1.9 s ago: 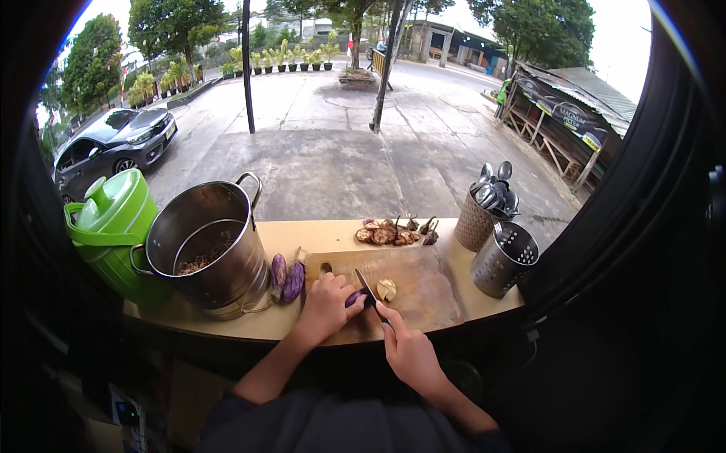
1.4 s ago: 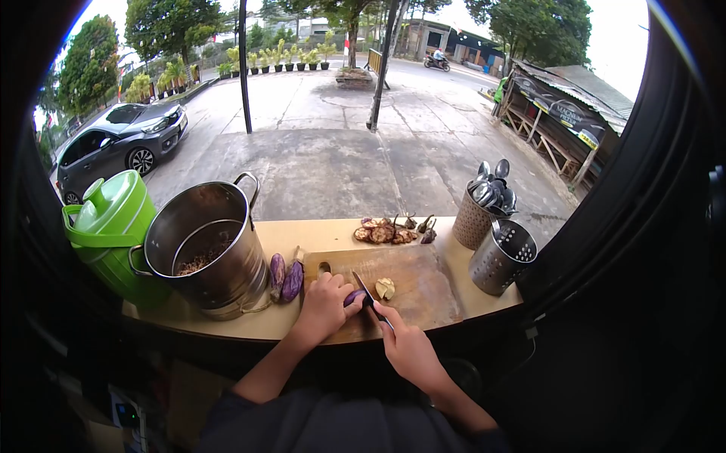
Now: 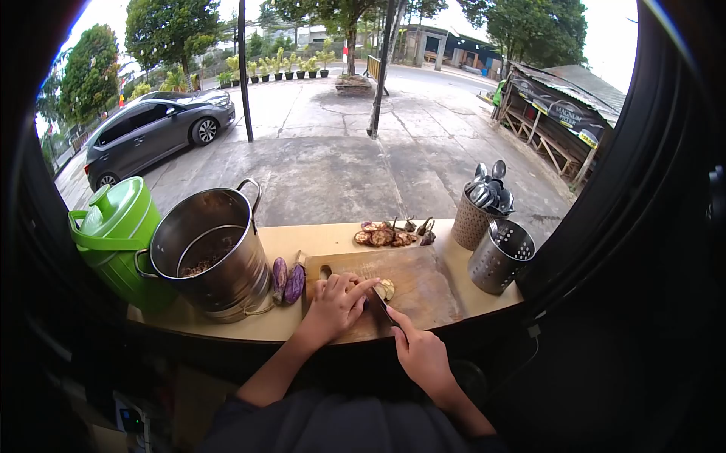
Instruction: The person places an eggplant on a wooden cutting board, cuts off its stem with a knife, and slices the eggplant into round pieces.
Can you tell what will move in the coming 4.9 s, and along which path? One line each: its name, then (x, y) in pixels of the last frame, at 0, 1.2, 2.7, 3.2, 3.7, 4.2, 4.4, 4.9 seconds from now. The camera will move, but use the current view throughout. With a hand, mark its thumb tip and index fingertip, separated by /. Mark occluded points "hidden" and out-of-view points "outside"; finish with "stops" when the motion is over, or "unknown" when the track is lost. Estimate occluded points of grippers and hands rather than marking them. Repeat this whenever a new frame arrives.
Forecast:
black-handled kitchen knife: (385, 307) (374, 310) (367, 308) (358, 288) (362, 296) (362, 297) (357, 287) (357, 289)
left hand: (362, 303)/(375, 281) (355, 301)/(344, 295) (356, 298)/(342, 289) stops
right hand: (393, 332)/(391, 309) (381, 341)/(383, 313) (377, 345)/(375, 317) (369, 320)/(366, 296) (375, 327)/(373, 305) (375, 326)/(372, 304) (369, 312)/(365, 292) (368, 311)/(366, 291)

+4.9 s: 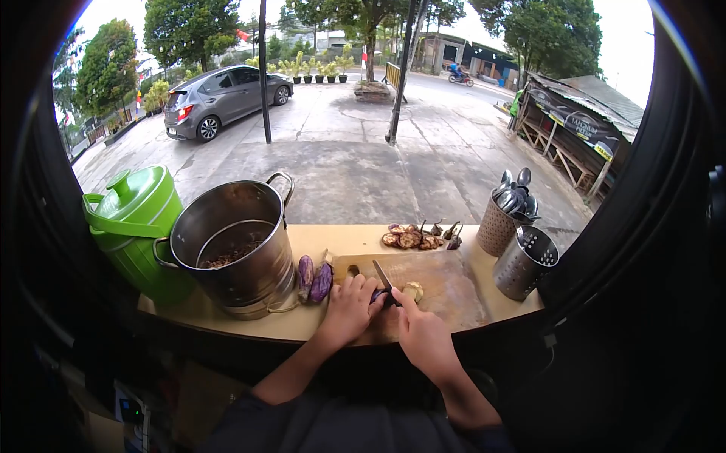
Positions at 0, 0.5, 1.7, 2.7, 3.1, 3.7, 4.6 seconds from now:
black-handled kitchen knife: (388, 289) (388, 284) (392, 296) (389, 300) (393, 307) (404, 306) (406, 315)
left hand: (383, 299)/(373, 290) (383, 299)/(370, 291) (384, 302)/(372, 289) (384, 302)/(372, 292) (382, 300)/(371, 286) (383, 305)/(402, 289) (386, 301)/(368, 291)
right hand: (399, 312)/(397, 292) (395, 308)/(392, 287) (401, 327)/(402, 306) (395, 325)/(395, 305) (401, 336)/(402, 314) (406, 329)/(414, 306) (410, 341)/(413, 316)

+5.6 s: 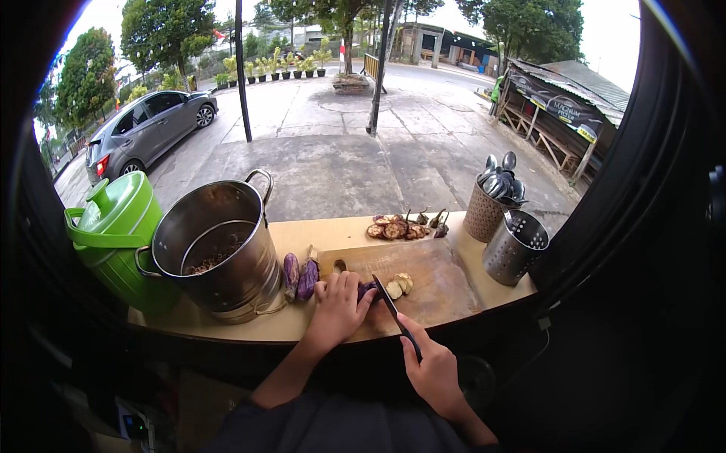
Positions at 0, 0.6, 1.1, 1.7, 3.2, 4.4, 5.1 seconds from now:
black-handled kitchen knife: (394, 311) (382, 289) (371, 271) (384, 294) (383, 294) (400, 303) (394, 313)
left hand: (373, 295)/(359, 284) (375, 297)/(362, 284) (373, 296)/(361, 284) (373, 297)/(364, 282) (374, 297)/(363, 285) (375, 301)/(388, 286) (372, 294)/(353, 285)
right hand: (404, 342)/(403, 317) (394, 324)/(391, 299) (380, 297)/(378, 273) (397, 330)/(395, 304) (392, 322)/(391, 299) (408, 330)/(407, 307) (403, 342)/(403, 312)

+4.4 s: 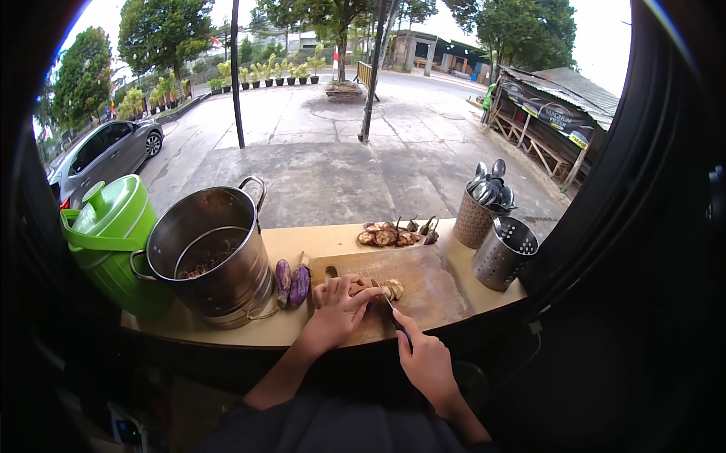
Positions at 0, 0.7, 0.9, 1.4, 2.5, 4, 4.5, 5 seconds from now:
black-handled kitchen knife: (390, 308) (385, 318) (384, 318) (371, 300) (368, 303) (391, 309) (382, 314) (374, 298)
left hand: (366, 306)/(379, 292) (363, 299)/(344, 291) (361, 300)/(344, 295) (361, 305)/(350, 291) (361, 301)/(352, 292) (368, 304)/(359, 269) (364, 302)/(349, 293) (364, 303)/(355, 295)
right hand: (399, 335)/(398, 312) (394, 346)/(394, 317) (393, 348)/(392, 319) (381, 335)/(380, 308) (376, 335)/(378, 307) (395, 343)/(400, 312) (392, 345)/(391, 316) (386, 329)/(384, 305)

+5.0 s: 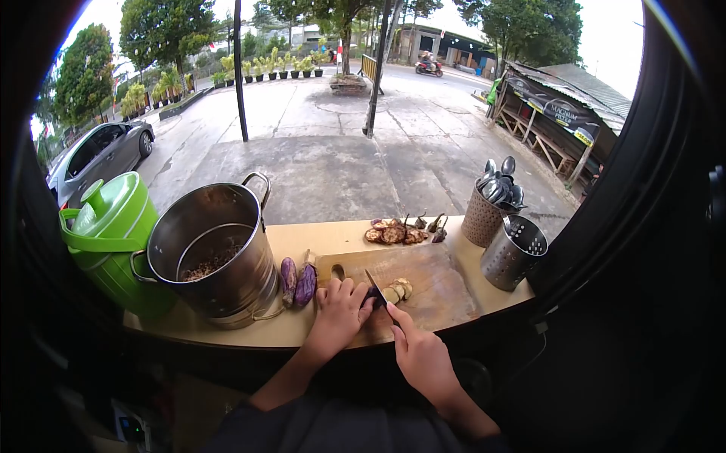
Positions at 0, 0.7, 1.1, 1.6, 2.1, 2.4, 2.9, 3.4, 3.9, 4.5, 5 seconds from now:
black-handled kitchen knife: (382, 299) (374, 286) (383, 303) (385, 309) (386, 310) (392, 317) (394, 312) (393, 315) (395, 313) (392, 316) (375, 289)
left hand: (371, 303)/(363, 295) (372, 302)/(363, 290) (372, 301)/(364, 293) (371, 301)/(361, 295) (372, 304)/(362, 294) (375, 307)/(381, 293) (371, 301)/(356, 283) (376, 306)/(358, 297) (372, 301)/(354, 298) (372, 305)/(362, 296) (372, 304)/(362, 297)
right hand: (395, 331)/(393, 306) (384, 315)/(383, 291) (396, 335)/(395, 310) (394, 339)/(394, 317) (396, 336)/(396, 313) (401, 333)/(400, 315) (403, 341)/(404, 314) (404, 341)/(404, 316) (404, 340)/(404, 312) (403, 346)/(401, 317) (388, 319)/(384, 293)

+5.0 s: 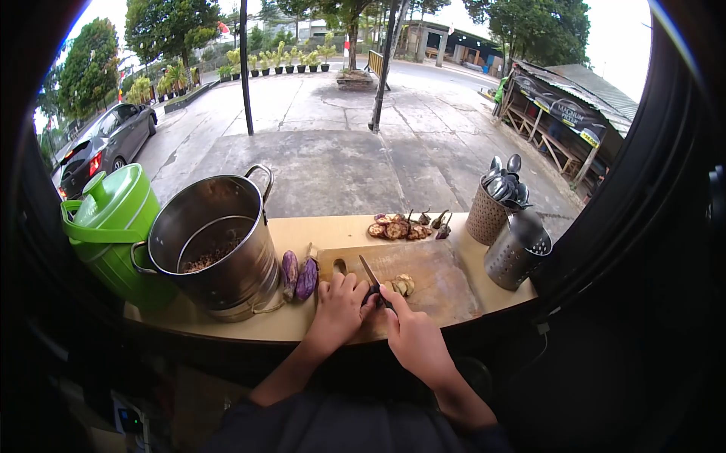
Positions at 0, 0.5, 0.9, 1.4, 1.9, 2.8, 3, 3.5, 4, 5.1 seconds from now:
black-handled kitchen knife: (377, 284) (373, 281) (382, 296) (381, 302) (380, 302) (386, 311) (390, 310) (396, 308) (388, 313) (378, 291)
left hand: (373, 300)/(364, 293) (372, 297)/(360, 292) (374, 298)/(362, 294) (373, 298)/(363, 294) (373, 298)/(362, 295) (373, 299)/(366, 286) (374, 302)/(382, 286) (369, 296)/(357, 278) (372, 299)/(357, 296) (370, 300)/(360, 297)
right hand: (389, 315)/(386, 289) (383, 308)/(381, 283) (396, 327)/(393, 302) (391, 333)/(390, 308) (388, 330)/(388, 304) (394, 331)/(394, 308) (397, 331)/(397, 309) (403, 337)/(405, 307) (397, 345)/(397, 317) (385, 327)/(387, 297)

